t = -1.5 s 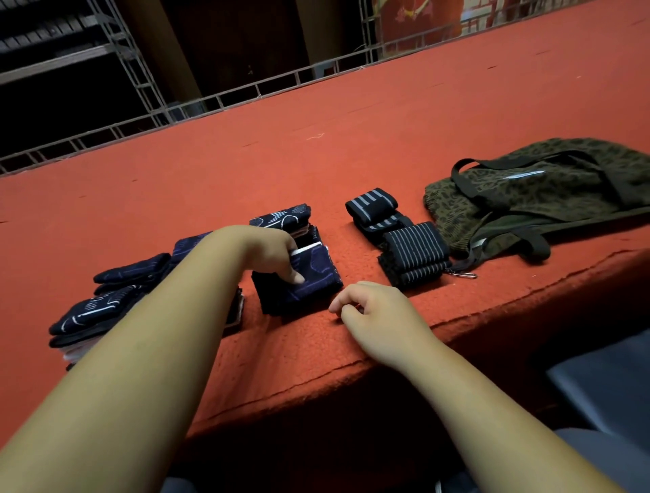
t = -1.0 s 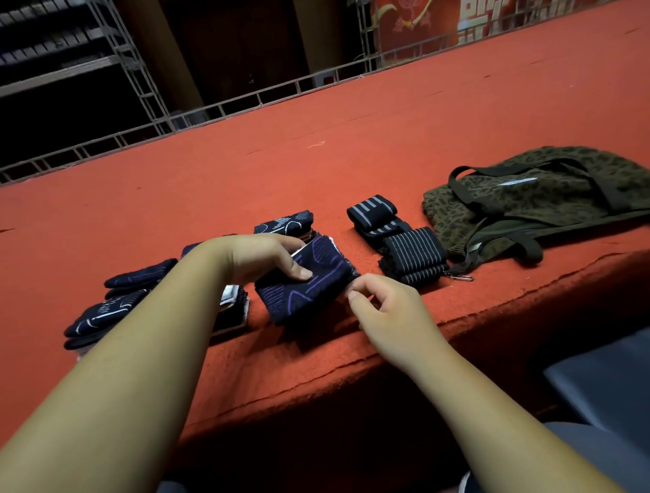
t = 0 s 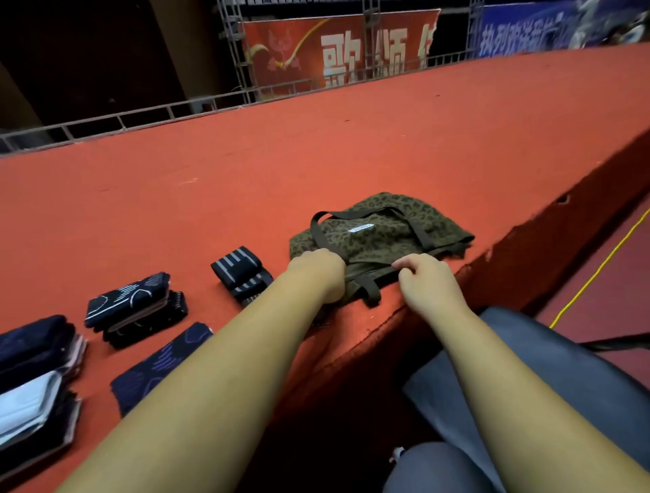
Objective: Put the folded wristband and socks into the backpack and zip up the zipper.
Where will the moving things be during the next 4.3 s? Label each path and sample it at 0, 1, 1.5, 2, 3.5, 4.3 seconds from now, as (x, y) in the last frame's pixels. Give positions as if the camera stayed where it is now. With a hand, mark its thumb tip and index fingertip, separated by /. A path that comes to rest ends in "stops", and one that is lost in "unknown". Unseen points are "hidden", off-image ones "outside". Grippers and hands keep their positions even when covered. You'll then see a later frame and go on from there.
olive leopard-print bag: (378, 239) (367, 238) (378, 253) (373, 245) (360, 256) (338, 268)
folded sock stack with purple-patterned top: (157, 371) (157, 371) (157, 371) (157, 371) (157, 371) (164, 386)
left hand: (330, 284)/(335, 283) (315, 226)/(309, 170) (310, 249)/(315, 259) (318, 227)/(320, 218) (331, 251)/(330, 248) (171, 368)/(161, 345)
right hand: (408, 274)/(392, 270) (404, 218)/(406, 202) (388, 253)/(378, 247) (378, 226)/(374, 226) (369, 251)/(366, 256) (212, 344)/(223, 357)

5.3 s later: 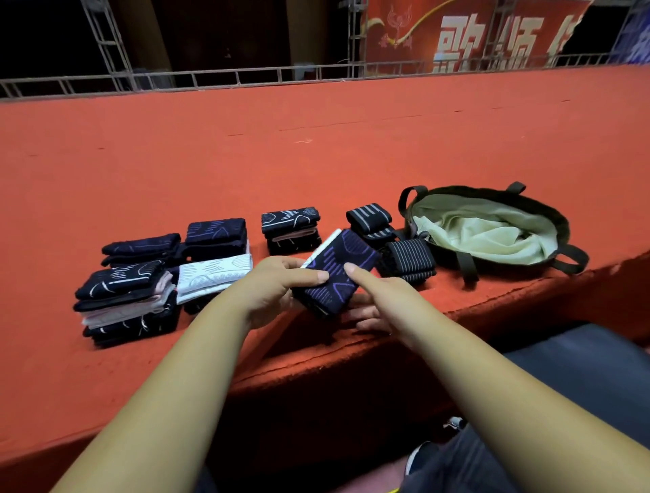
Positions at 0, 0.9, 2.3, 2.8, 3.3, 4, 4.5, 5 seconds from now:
olive leopard-print bag: (485, 232) (485, 232) (498, 229) (473, 232) (480, 234) (487, 234) stops
folded sock stack with purple-patterned top: (337, 270) (489, 197) (453, 222) (458, 231) (466, 224) (454, 225) stops
left hand: (327, 284)/(329, 281) (421, 200)/(429, 200) (435, 196)/(437, 193) (458, 230)/(457, 228) (452, 229)/(453, 234) (280, 196)/(293, 200) (274, 212)/(284, 212) (295, 237)/(292, 217)
right hand: (344, 269)/(341, 286) (494, 180)/(491, 184) (479, 215)/(480, 229) (543, 195)/(540, 198) (518, 186)/(518, 171) (380, 201)/(368, 203) (312, 239)/(312, 207) (316, 246)/(314, 227)

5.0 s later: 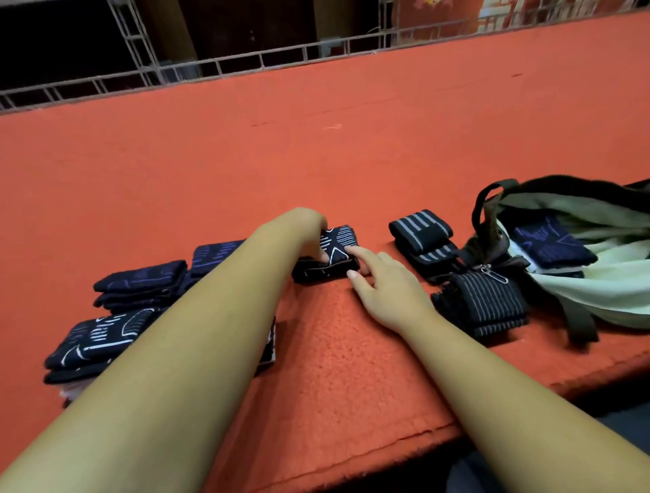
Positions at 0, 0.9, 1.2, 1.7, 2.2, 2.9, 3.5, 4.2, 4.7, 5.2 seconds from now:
olive leopard-print bag: (579, 254) (579, 254) (579, 254) (579, 254) (579, 254) (579, 254) (599, 277) (589, 246) (589, 246) (589, 228)
folded sock stack with black, white-lined top: (329, 254) (334, 266) (341, 258) (359, 214) (405, 211) outside outside (601, 225) (607, 238) (615, 224)
left hand: (324, 260)/(320, 232) (335, 287)/(310, 260) (344, 275)/(314, 249) (361, 192)/(368, 217) (369, 175)/(395, 199) (584, 196)/(567, 205) (570, 239)/(577, 223) (555, 256)/(591, 184) (557, 252)/(604, 215) (550, 233)/(599, 239)
right hand: (351, 274)/(349, 248) (356, 285)/(355, 276) (362, 271)/(378, 273) (390, 183)/(367, 209) (410, 200)/(400, 199) outside/(637, 166) outside (585, 226)/(589, 236) (589, 230)/(601, 246) outside

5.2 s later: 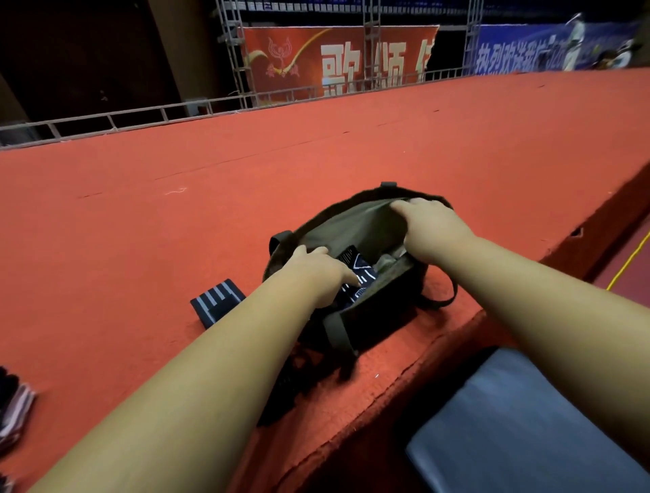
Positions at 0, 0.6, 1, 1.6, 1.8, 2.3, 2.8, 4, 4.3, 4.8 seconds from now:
olive leopard-print bag: (364, 269) (365, 288) stops
folded sock stack with black, white-lined top: (355, 272) (356, 288) (361, 288) (369, 288) stops
folded sock stack with white top: outside outside outside outside outside outside outside (128, 394) (270, 320) (433, 261)
left hand: (323, 285)/(363, 281) (303, 299)/(322, 290) (197, 339)/(231, 337) outside outside outside outside (77, 419)/(109, 382) (247, 333)/(249, 322) (367, 272)/(379, 276)
right hand: (414, 233)/(394, 206) (386, 284)/(359, 281) (302, 321)/(277, 331) (78, 474)/outside outside outside outside (130, 361)/(122, 380) (264, 311)/(267, 308) (437, 250)/(421, 256)

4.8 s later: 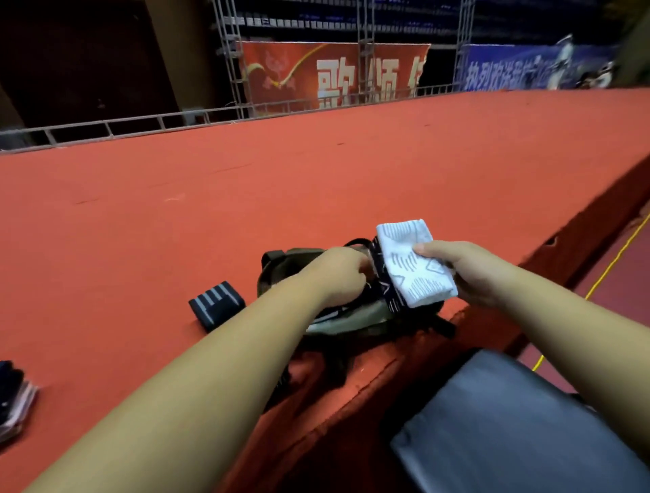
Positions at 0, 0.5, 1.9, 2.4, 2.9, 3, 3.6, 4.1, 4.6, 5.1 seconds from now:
olive leopard-print bag: (350, 300) (341, 284) (351, 280) (358, 265) (361, 276) stops
folded sock stack with black, white-lined top: (357, 289) (357, 289) (357, 289) (364, 288) (371, 287) (371, 289) (358, 288) (352, 288) stops
folded sock stack with white top: (413, 264) (404, 248) (388, 260) (382, 255) (374, 265) stops
left hand: (354, 274)/(365, 278) (350, 241)/(376, 209) (379, 273)/(395, 257) (366, 283)/(391, 269) (368, 290)/(366, 271) (367, 292)/(366, 274) (344, 269)/(350, 274) (143, 352)/(149, 366) outside outside
right hand: (416, 254)/(403, 260) (404, 241)/(394, 245) (421, 242)/(420, 247) (440, 212)/(433, 213) (382, 259)/(377, 263) (377, 267)/(385, 274) (391, 277)/(373, 280) (244, 311)/(216, 321) (22, 440)/outside (52, 454)/(29, 468)

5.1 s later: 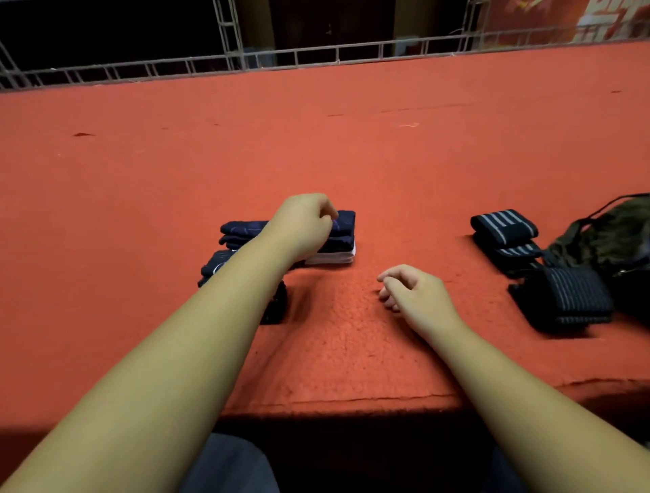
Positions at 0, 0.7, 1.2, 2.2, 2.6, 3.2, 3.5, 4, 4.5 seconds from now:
olive leopard-print bag: (609, 254) (609, 254) (609, 254) (609, 254) (609, 254) (609, 254) (645, 291) outside outside
folded navy and pink sock stack: (333, 238) (331, 243) (328, 249) (462, 215) (585, 230) outside outside outside (646, 224)
left hand: (319, 216)/(333, 217) (333, 245)/(335, 217) (334, 256)/(323, 245) (470, 185)/(464, 211) (599, 196)/(575, 224) outside (647, 243)/outside (634, 224)/(632, 175) (634, 218)/(630, 176)
right hand: (390, 283)/(380, 285) (391, 278)/(382, 278) (390, 278)/(382, 278) (506, 207)/(468, 221) (608, 219)/(583, 231) outside outside outside (642, 220)/outside

